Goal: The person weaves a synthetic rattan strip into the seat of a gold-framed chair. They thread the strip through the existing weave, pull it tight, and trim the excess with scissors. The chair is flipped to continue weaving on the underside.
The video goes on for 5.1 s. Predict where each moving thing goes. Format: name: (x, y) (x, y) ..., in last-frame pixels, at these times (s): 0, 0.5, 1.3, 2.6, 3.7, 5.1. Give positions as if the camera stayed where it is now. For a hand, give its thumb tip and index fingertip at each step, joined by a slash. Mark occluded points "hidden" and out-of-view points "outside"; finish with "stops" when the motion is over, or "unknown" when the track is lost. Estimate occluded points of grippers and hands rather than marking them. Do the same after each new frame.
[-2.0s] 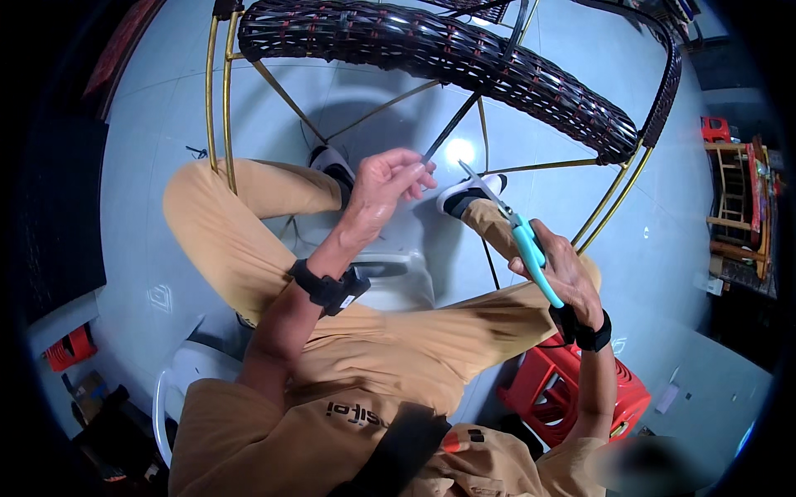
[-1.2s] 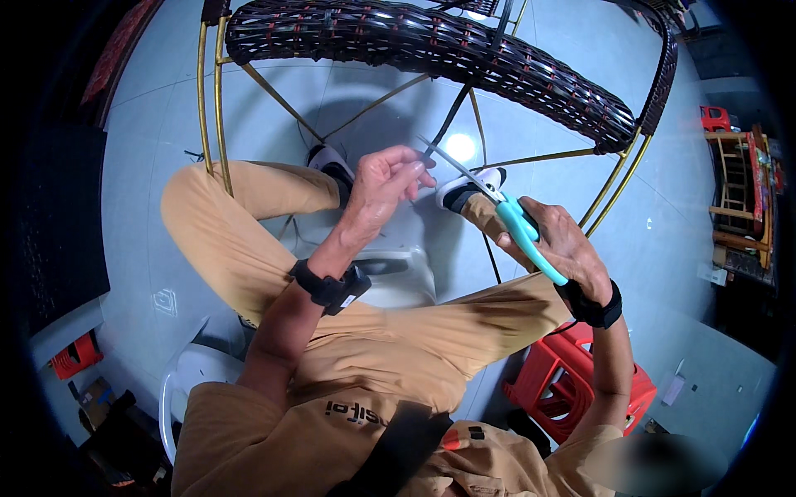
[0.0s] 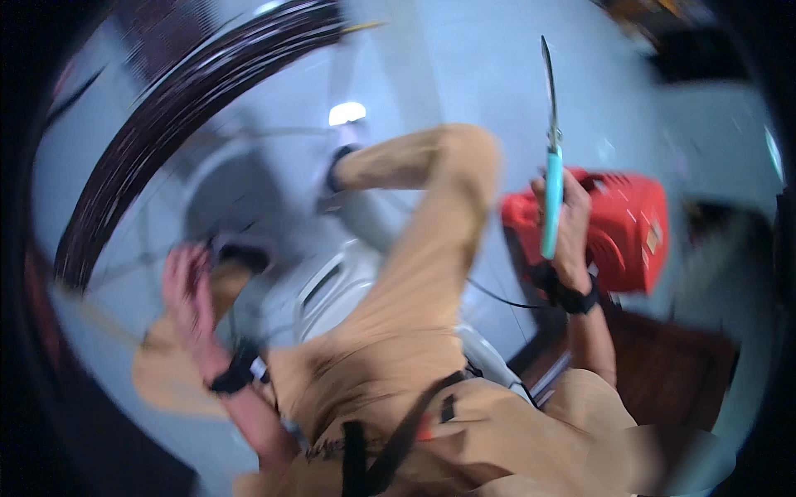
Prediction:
teal-handled scissors: (553, 159) (660, 252) hidden hidden hidden hidden
long dark rattan strip: hidden hidden (165, 183) (164, 169) (186, 142) (187, 134)
right hand: (527, 182)/(539, 186) (658, 250)/(653, 255) (583, 130)/(578, 114) (202, 158)/(206, 157) (227, 124)/(216, 118) (229, 115)/(218, 96)

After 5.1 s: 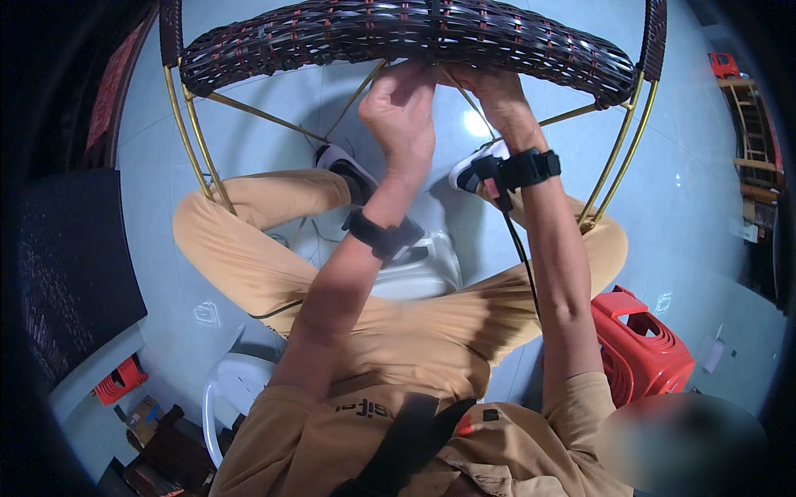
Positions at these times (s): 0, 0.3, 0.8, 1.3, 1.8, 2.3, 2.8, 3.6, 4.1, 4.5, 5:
left hand: (430, 73)/(421, 64) (425, 74)/(414, 61) (427, 82)/(418, 72) (423, 78)/(412, 78) (406, 75)/(402, 71) (414, 73)/(407, 77) (411, 70)/(404, 76) (415, 71)/(405, 72) (401, 78)/(399, 77) (413, 76)/(409, 80) (408, 75)/(399, 79)
right hand: (446, 65)/(444, 40) (459, 61)/(461, 49) (444, 77)/(442, 68) (458, 79)/(451, 75) (441, 80)/(432, 79) (414, 87)/(404, 91) (411, 93)/(406, 95) (458, 70)/(451, 59) (438, 84)/(430, 85) (412, 93)/(406, 101) (410, 95)/(404, 99)

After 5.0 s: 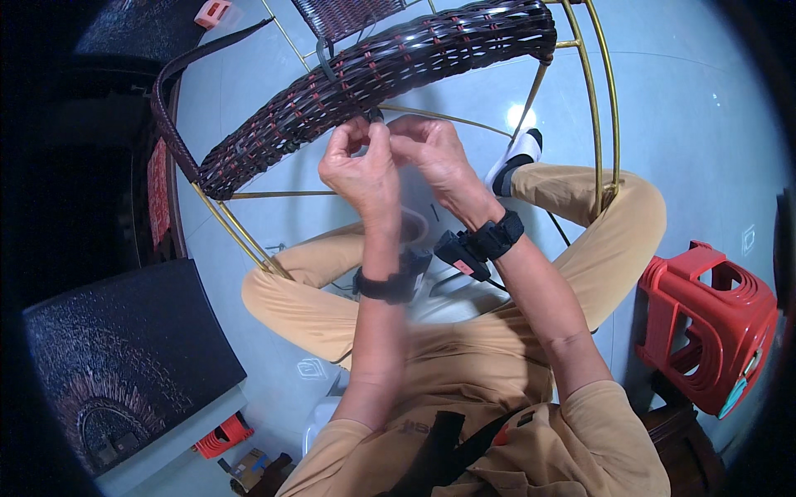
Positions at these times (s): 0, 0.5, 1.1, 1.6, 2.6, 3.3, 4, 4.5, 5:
left hand: (375, 123)/(371, 128) (375, 120)/(380, 124) (372, 123)/(371, 125) (371, 124)/(371, 125) (367, 129)/(365, 129) (372, 123)/(356, 122) (384, 123)/(364, 123) (382, 122)/(368, 116) (381, 119)/(376, 113)
right hand: (385, 139)/(382, 143) (395, 130)/(388, 129) (388, 129)/(380, 123) (392, 125)/(383, 123) (376, 119)/(372, 111) (389, 129)/(372, 114) (399, 125)/(394, 109) (404, 132)/(410, 131) (403, 130)/(409, 122)

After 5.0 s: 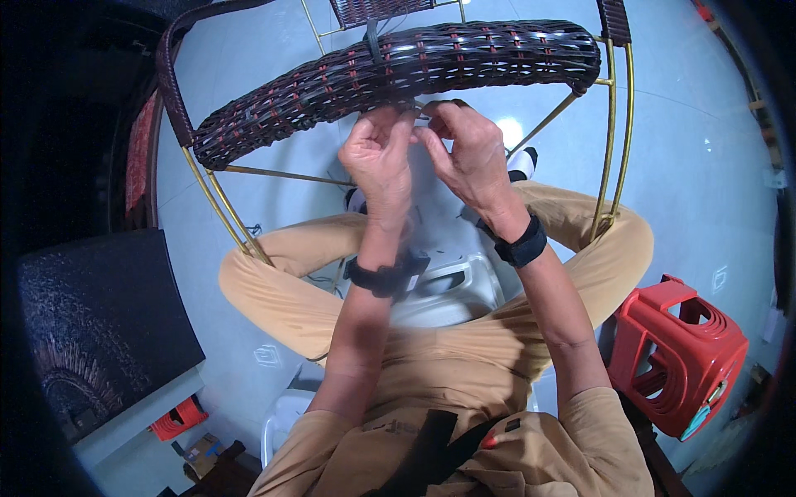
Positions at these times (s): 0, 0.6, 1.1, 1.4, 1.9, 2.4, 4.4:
left hand: (405, 113)/(399, 106) (397, 114)/(391, 111) (400, 117)/(400, 113) (399, 119)/(400, 118) (400, 120)/(404, 122) (394, 119)/(392, 118) (405, 117)/(421, 115)
right hand: (425, 130)/(433, 122) (428, 130)/(427, 126) (422, 132)/(426, 129) (423, 132)/(427, 132) (423, 132)/(431, 120) (412, 127)/(422, 127) (395, 118)/(410, 116)

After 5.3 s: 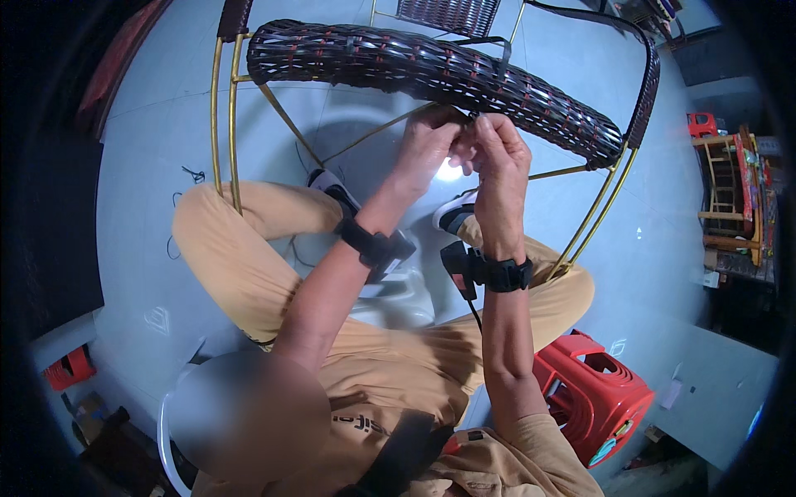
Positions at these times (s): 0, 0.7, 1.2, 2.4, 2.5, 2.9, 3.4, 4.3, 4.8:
long dark rattan strip: (474, 114) (487, 120) (485, 120) (485, 120) (482, 119) (476, 121) (457, 116) (443, 99) (451, 98)
left hand: (464, 125)/(471, 135) (467, 115)/(475, 119) (468, 116)/(475, 122) (467, 120)/(471, 120) (464, 121)/(466, 121) (459, 135)/(466, 137) (459, 133)/(449, 122) (449, 105)/(456, 111) (456, 101)/(460, 109)
right hand: (483, 119)/(470, 129) (500, 124)/(488, 130) (499, 122)/(486, 128) (476, 125)/(478, 113) (475, 125)/(478, 114) (476, 140)/(469, 132) (455, 131)/(444, 121) (443, 117)/(422, 119) (455, 107)/(429, 119)

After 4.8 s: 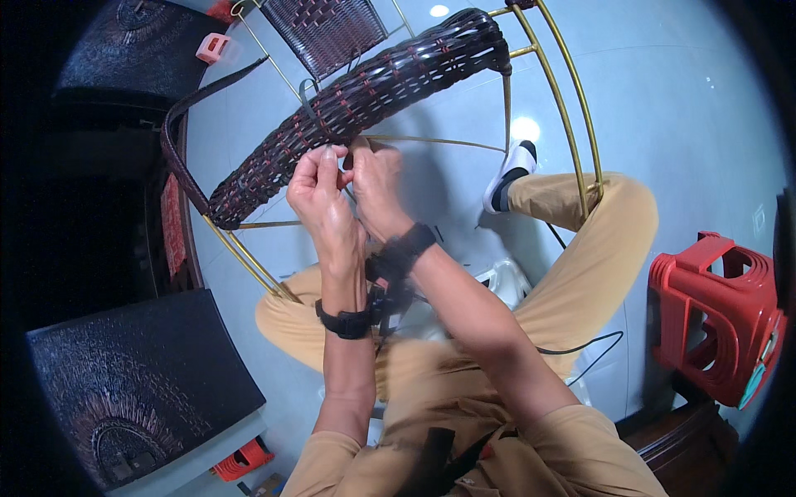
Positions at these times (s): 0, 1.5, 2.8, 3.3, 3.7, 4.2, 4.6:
long dark rattan strip: (336, 142) (334, 146) (343, 150) (360, 142) (372, 138) stops
left hand: (329, 147)/(340, 147) (334, 157)/(330, 151) (346, 166)/(352, 155) (376, 144)/(374, 140) (377, 149)/(371, 137) (376, 148)/(376, 140) (378, 150)/(379, 141)
right hand: (356, 138)/(347, 164) (351, 148)/(340, 155) (370, 146)/(357, 150) (394, 159)/(391, 157) (401, 149)/(387, 128) (398, 146)/(390, 136) (395, 154)/(387, 148)

